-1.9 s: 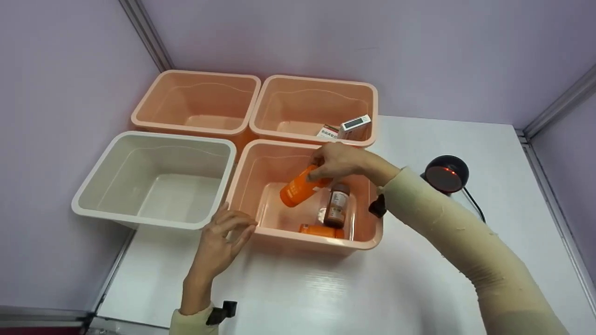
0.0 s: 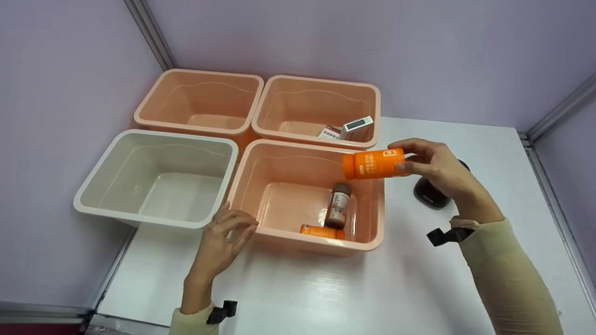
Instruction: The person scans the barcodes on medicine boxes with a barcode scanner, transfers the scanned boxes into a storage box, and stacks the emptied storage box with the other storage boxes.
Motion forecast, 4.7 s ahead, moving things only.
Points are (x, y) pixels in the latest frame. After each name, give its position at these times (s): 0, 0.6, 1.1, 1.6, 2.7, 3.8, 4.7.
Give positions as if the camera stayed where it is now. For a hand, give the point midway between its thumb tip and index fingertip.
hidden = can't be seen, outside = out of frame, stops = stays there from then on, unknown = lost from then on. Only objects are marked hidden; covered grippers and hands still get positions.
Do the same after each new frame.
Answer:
orange medicine bottle: hidden (406, 165) (428, 171) (427, 185) (433, 194) (429, 192) (426, 186)

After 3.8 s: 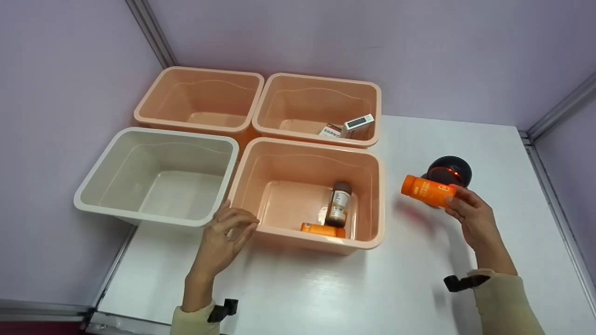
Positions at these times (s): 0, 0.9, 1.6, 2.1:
orange medicine bottle: (429, 191) (426, 185) (425, 163) (413, 151)
right hand: (446, 191) (444, 184) (444, 163) (433, 150)

